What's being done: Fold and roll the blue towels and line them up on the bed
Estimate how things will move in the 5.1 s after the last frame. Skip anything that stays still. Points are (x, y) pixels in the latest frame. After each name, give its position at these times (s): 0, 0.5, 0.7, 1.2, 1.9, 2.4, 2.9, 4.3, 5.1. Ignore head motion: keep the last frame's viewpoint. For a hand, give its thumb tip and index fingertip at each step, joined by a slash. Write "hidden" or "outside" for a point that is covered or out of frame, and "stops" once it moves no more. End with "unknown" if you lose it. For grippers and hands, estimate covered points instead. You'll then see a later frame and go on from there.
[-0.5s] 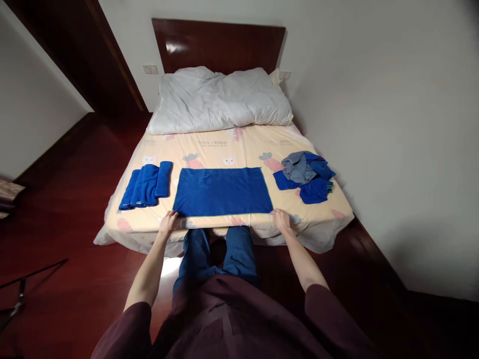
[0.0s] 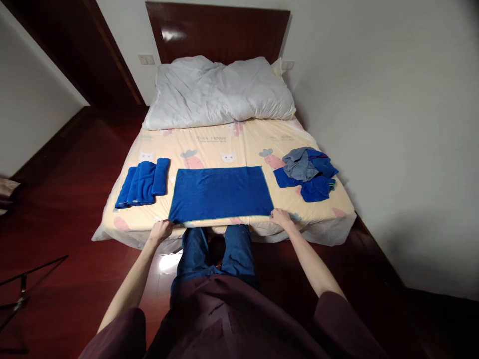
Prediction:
left hand: (171, 226)/(172, 227) (215, 186)/(217, 179) (215, 185)/(216, 176) (202, 175)/(198, 169) (188, 171)/(182, 166) (214, 202)/(214, 194) (173, 219)/(165, 211) (185, 194)/(175, 188) (230, 232)/(230, 229)
right hand: (271, 217)/(272, 217) (217, 187)/(215, 179) (216, 186)/(214, 178) (225, 175)/(227, 168) (257, 170)/(261, 165) (223, 197)/(223, 190) (269, 204)/(274, 198) (264, 189)/(270, 185) (240, 256)/(242, 243)

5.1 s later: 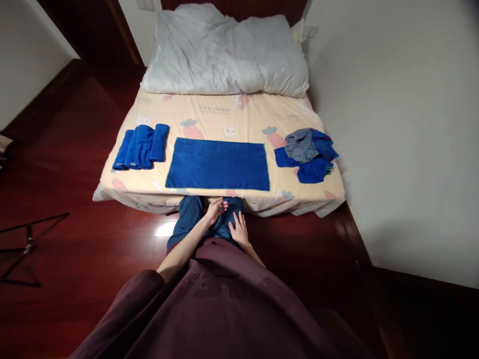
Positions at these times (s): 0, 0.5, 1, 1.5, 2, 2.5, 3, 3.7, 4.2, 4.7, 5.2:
blue towel with green trim: (219, 165) (219, 165) (219, 165) (219, 164) (219, 157) (213, 140) (217, 156) (218, 141) (214, 141) (215, 161) (215, 171)
left hand: (223, 200)/(224, 199) (217, 189)/(219, 186) stops
right hand: (230, 223)/(233, 213) (230, 222)/(233, 211) (225, 145)/(224, 147) (219, 140)/(221, 142) (225, 126)/(224, 125) (252, 96)/(259, 97) (272, 144)/(282, 145) (264, 116)/(273, 119) (246, 162)/(250, 163) (241, 183)/(246, 183) (242, 176)/(244, 178)

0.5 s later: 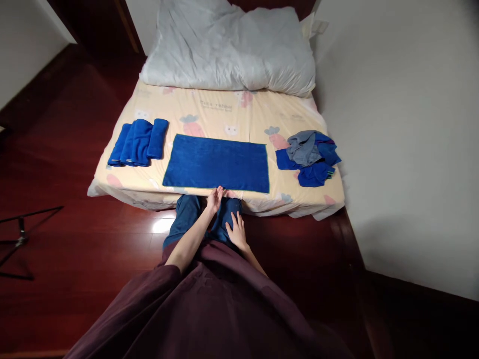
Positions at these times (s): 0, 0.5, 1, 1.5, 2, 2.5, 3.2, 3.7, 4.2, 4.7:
blue towel with green trim: (218, 164) (218, 164) (219, 164) (219, 158) (214, 140) (217, 159) (219, 142) (215, 141) (215, 161) (214, 171)
right hand: (228, 224)/(231, 213) (226, 144)/(225, 146) (220, 138)/(222, 140) (227, 124)/(226, 123) (257, 95)/(264, 96) (276, 149)/(286, 151) (269, 118)/(277, 122) (247, 164)/(251, 165) (240, 184)/(245, 185) (242, 178)/(244, 179)

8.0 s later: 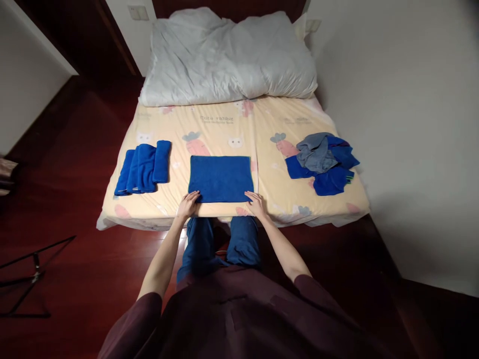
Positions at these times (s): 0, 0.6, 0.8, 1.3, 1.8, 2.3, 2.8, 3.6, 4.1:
blue towel with green trim: (221, 179) (221, 184) (220, 184) (220, 186) (220, 186) (220, 185) (219, 186) (219, 187) (220, 195)
left hand: (194, 204)/(203, 195) (189, 206)/(194, 202) (189, 201)/(190, 201) (187, 201)/(188, 204) (187, 201)/(188, 203) (189, 199)/(189, 201) (190, 212)/(192, 201) (197, 208)/(200, 199) (189, 217)/(196, 209)
right hand: (249, 201)/(242, 194) (255, 204)/(249, 199) (252, 198)/(253, 200) (252, 193)/(259, 200) (252, 192)/(256, 200) (250, 191)/(253, 198) (253, 196)/(251, 188) (247, 204)/(240, 195) (256, 213)/(247, 209)

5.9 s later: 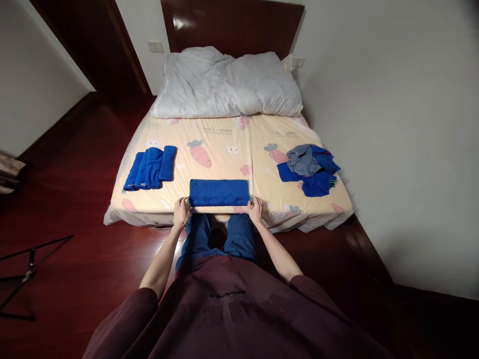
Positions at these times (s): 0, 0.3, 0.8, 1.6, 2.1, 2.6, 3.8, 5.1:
left hand: (190, 204)/(188, 197) (194, 207)/(200, 196) (194, 206)/(200, 196) (187, 211)/(193, 204) (191, 203)/(190, 209) (196, 209)/(197, 198) (191, 204)/(193, 199) (203, 202)/(205, 193)
right hand: (250, 201)/(249, 195) (246, 206)/(243, 197) (249, 204)/(242, 198) (252, 208)/(247, 202) (249, 201)/(253, 207) (246, 206)/(245, 197) (248, 203)/(245, 199) (231, 202)/(228, 192)

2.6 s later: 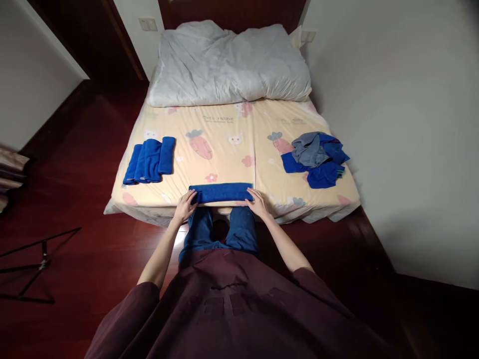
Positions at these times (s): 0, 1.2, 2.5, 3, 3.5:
left hand: (196, 203)/(197, 192) (191, 198)/(194, 193) (203, 197)/(205, 187) (191, 205)/(186, 195) (206, 189)/(205, 193)
right hand: (248, 199)/(246, 190) (249, 196)/(247, 193) (231, 196)/(229, 185) (245, 190)/(241, 186) (244, 191)/(239, 188)

